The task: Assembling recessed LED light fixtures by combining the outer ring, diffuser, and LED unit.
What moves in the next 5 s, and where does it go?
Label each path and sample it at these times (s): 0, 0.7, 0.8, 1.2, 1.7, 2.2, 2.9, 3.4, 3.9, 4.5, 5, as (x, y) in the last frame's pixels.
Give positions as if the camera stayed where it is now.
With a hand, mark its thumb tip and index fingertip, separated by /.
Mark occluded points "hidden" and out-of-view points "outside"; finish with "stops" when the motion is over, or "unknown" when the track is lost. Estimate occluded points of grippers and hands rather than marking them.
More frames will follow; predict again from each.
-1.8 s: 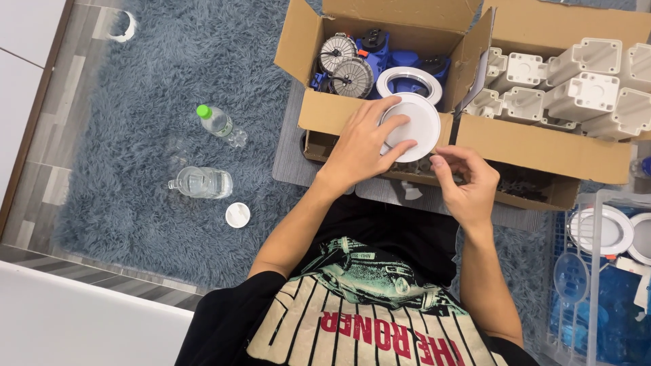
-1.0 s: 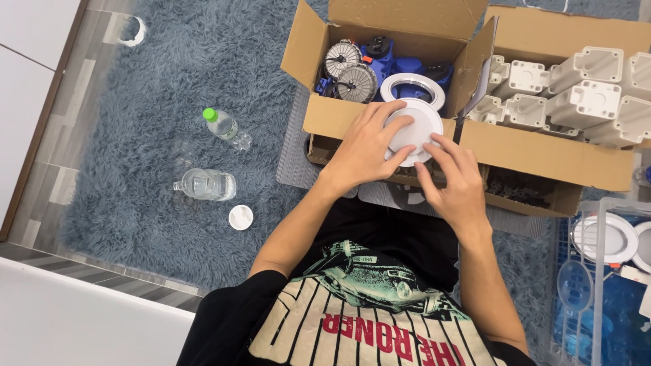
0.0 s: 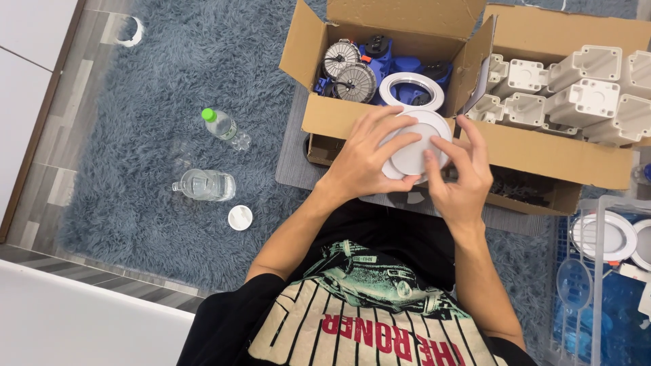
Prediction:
white round trim with diffuser: (416, 146) (424, 148) (423, 139) (410, 123) (404, 123) stops
gray finned LED unit with orange clips: (355, 83) (355, 83) (355, 83) (355, 83) (355, 83) (359, 79) (364, 79) (424, 129) (426, 121) (422, 115) (416, 115)
left hand: (417, 172)/(422, 136) (421, 173)/(416, 147) (419, 165)/(413, 138) (410, 147)/(400, 122) (364, 88)/(355, 55) (369, 98)/(358, 60) (379, 98)/(377, 33) (416, 133)/(415, 86) (413, 130)/(420, 80) (408, 129)/(416, 89) (404, 130)/(410, 97)
right hand: (427, 149)/(433, 138) (430, 151)/(440, 141) (429, 150)/(438, 135) (422, 154)/(432, 145) (421, 162)/(428, 148) (419, 163)/(426, 150) (424, 164)/(435, 147) (429, 150)/(459, 120) (456, 126)/(452, 101) (437, 121)/(440, 97) (429, 123)/(432, 101)

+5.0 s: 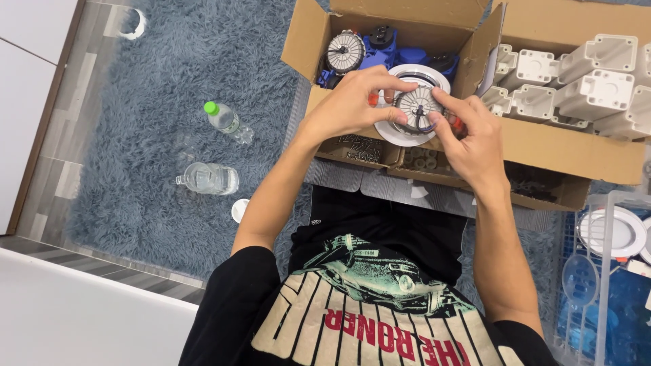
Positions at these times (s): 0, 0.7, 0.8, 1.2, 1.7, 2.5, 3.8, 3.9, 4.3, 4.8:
white round trim with diffuser: (405, 116) (405, 116) (405, 116) (405, 116) (405, 116) (412, 120) (453, 217) (449, 218) (435, 221) (434, 210)
gray finned LED unit with orange clips: (418, 109) (415, 110) (414, 109) (411, 108) (412, 107) (410, 112) (421, 197) (418, 198) (409, 204) (415, 204)
left hand: (406, 124)/(413, 89) (403, 125)/(410, 93) (403, 125)/(410, 92) (398, 121)/(406, 90) (399, 121)/(403, 90) (401, 139)/(421, 90) (421, 229)/(437, 166) (420, 230)/(434, 168) (415, 235)/(424, 172) (421, 228)/(426, 177)
right hand: (432, 117)/(435, 94) (429, 118)/(431, 96) (429, 118)/(430, 96) (424, 115)/(427, 94) (423, 115)/(427, 94) (420, 119)/(424, 101) (409, 240)/(461, 147) (408, 243)/(456, 144) (405, 250)/(441, 144) (411, 243)/(436, 149)

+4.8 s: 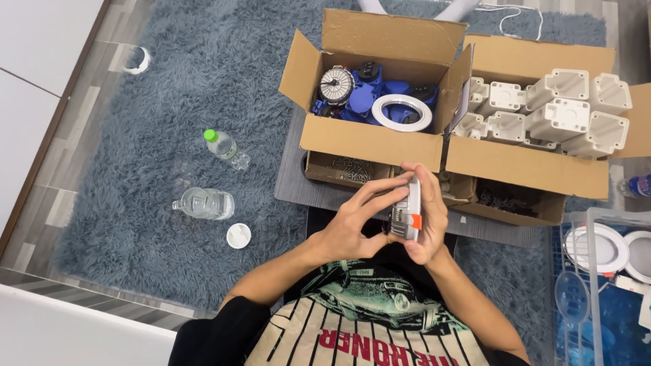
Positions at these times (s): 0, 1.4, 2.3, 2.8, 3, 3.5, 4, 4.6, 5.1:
white round trim with diffuser: (414, 207) (472, 227) (403, 232) (409, 207) (427, 185) (442, 168) (436, 161) (422, 154) (413, 147)
gray finned LED unit with orange clips: (402, 213) (442, 222) (397, 211) (358, 145) (346, 117) (350, 126) stops
left hand: (409, 237)/(410, 189) (418, 252)/(432, 214) (397, 238)/(396, 206) (364, 166)/(356, 138) (354, 140)/(354, 115) (362, 147)/(360, 123) (414, 169)/(413, 140) (380, 129)/(361, 101) (368, 141)/(358, 109)
right hand: (401, 252)/(418, 165) (462, 229)/(471, 208) (420, 223)/(426, 231) (432, 207)/(437, 218) (450, 195)/(451, 208) (461, 181)/(458, 201) (447, 179)/(447, 197) (442, 170)/(442, 176) (421, 177)/(429, 172)

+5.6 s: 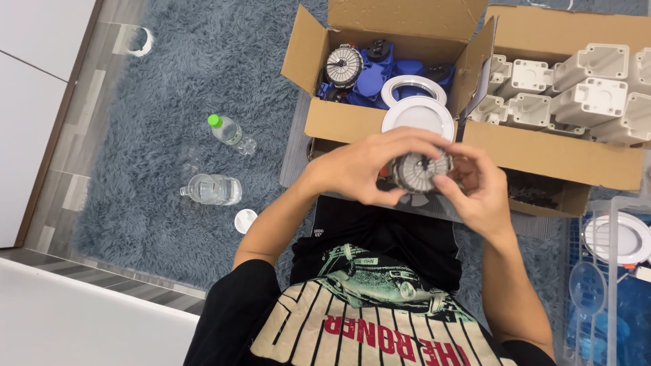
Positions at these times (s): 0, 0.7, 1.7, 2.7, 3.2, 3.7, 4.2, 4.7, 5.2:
white round trim with diffuser: (418, 122) (418, 122) (418, 122) (425, 136) (444, 212) (440, 221) (453, 222) (449, 202) (430, 167)
gray finned LED unit with orange clips: (419, 167) (431, 121) (417, 130) (435, 135) (424, 198) (422, 211) (436, 213) (432, 182) (367, 133)
left hand: (403, 191)/(439, 154) (414, 128)/(417, 103) (401, 136)/(401, 114) (427, 154)/(448, 109) (431, 229)/(451, 175) (429, 247)/(446, 187) (443, 242)/(455, 183) (450, 197)/(441, 146) (388, 147)/(365, 104)
right hand: (438, 179)/(447, 148) (441, 133)/(455, 111) (424, 137)/(439, 122) (428, 140)/(443, 125) (416, 245)/(472, 150) (441, 253)/(458, 146) (444, 244)/(467, 167) (490, 196)/(449, 149) (479, 158)/(425, 143)

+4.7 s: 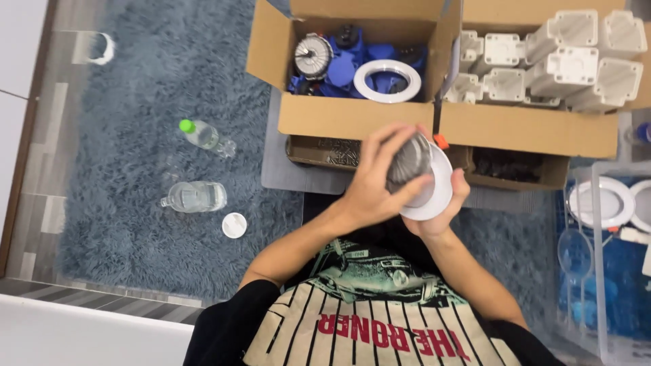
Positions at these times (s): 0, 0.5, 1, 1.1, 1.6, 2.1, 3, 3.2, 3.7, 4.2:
white round trim with diffuser: (426, 183) (403, 150) (399, 132) (396, 133) (380, 117) stops
gray finned LED unit with orange clips: (409, 165) (338, 121) (325, 131) (333, 135) (346, 147) (391, 146) (390, 112) stops
left hand: (429, 178)/(414, 127) (361, 133)/(333, 91) (351, 149)/(323, 102) (359, 156)/(330, 107) (375, 171)/(344, 119) (404, 184)/(402, 111) (378, 123)/(377, 95) (377, 125)/(378, 96) (374, 121)/(377, 90) (375, 119)/(378, 89)
right hand: (468, 174)/(426, 130) (454, 136)/(401, 126) (436, 160)/(403, 144) (433, 164)/(398, 150) (454, 166)/(413, 154) (403, 157)/(419, 130) (405, 118)/(406, 99) (402, 120)/(404, 101) (402, 117)/(403, 99) (404, 114)/(407, 96)

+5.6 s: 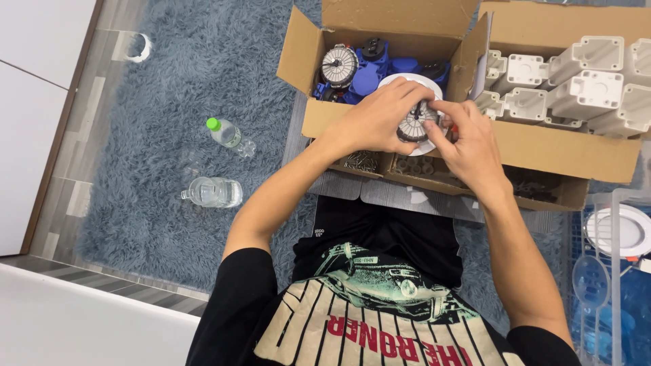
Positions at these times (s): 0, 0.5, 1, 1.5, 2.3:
white round trim with diffuser: (419, 122) (435, 168) (427, 231) (421, 249) (417, 253)
gray finned LED unit with orange clips: (416, 120) (416, 160) (419, 211) (417, 225) (420, 225)
left hand: (413, 150)/(432, 98) (423, 196)/(435, 134) (420, 248)/(435, 183) (420, 261)/(435, 198) (424, 261)/(431, 200)
right hand: (426, 125)/(430, 108) (439, 197)/(477, 126) (413, 261)/(471, 154) (421, 272)/(469, 163) (427, 268)/(465, 166)

